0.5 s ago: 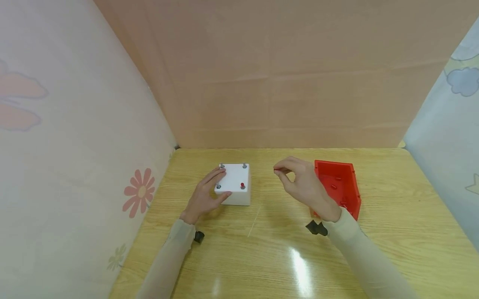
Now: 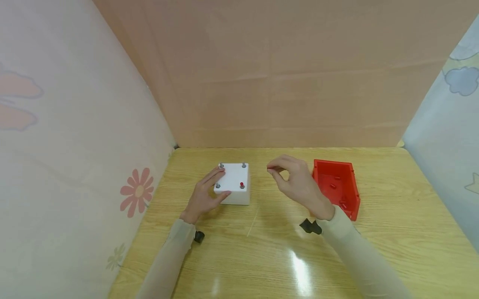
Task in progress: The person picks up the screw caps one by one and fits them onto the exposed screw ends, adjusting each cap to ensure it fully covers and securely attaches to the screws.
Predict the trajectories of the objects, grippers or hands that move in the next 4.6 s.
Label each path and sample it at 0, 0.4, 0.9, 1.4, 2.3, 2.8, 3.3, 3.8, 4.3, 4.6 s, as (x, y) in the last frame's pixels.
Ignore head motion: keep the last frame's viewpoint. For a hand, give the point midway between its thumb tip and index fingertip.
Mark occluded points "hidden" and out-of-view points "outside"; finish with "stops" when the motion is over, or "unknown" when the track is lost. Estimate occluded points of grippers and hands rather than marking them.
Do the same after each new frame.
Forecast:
small red screw cap: (269, 169) (264, 170) (256, 171) (248, 171) (243, 172) (239, 172) (235, 171) (234, 172) (232, 173) (231, 174)
right hand: (271, 172) (266, 174) (258, 175) (251, 175) (245, 175) (241, 177) (237, 175) (236, 175) (233, 177) (232, 177)

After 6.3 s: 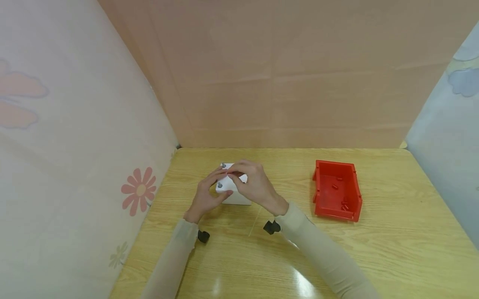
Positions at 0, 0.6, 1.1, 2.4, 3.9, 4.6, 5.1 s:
small red screw cap: (228, 173) (227, 173) (225, 173) (222, 175) (220, 179) stops
right hand: (229, 176) (229, 176) (227, 176) (224, 178) (220, 181) stops

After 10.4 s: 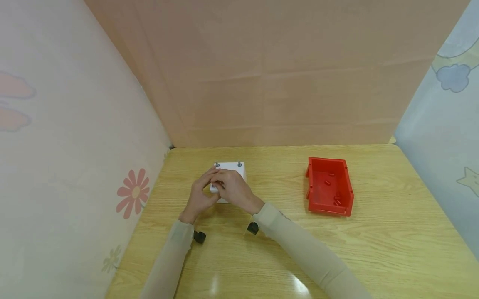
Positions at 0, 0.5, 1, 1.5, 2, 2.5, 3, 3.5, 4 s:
right hand: (214, 184) (213, 185) (213, 185) (214, 185) (218, 183) (222, 182) (225, 184) (232, 185) (238, 185)

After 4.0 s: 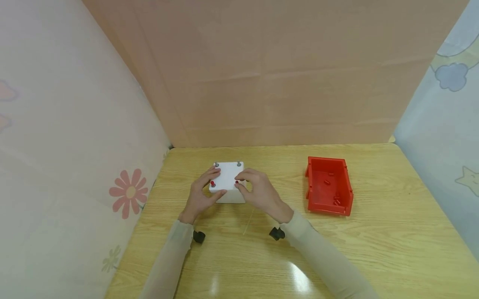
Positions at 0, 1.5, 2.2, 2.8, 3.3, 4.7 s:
right hand: (238, 185) (269, 186) (278, 188) (287, 189) (294, 191) (320, 190)

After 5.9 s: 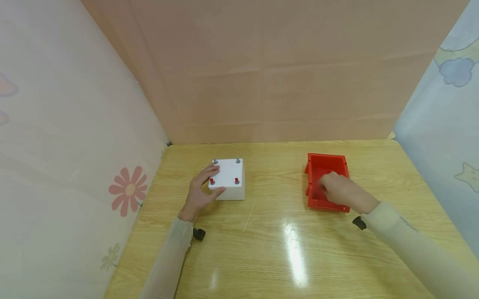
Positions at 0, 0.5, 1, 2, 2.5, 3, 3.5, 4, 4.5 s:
right hand: (329, 196) (335, 199) (334, 201) (334, 201) (334, 194) (332, 187) (334, 182) (335, 177) (334, 174)

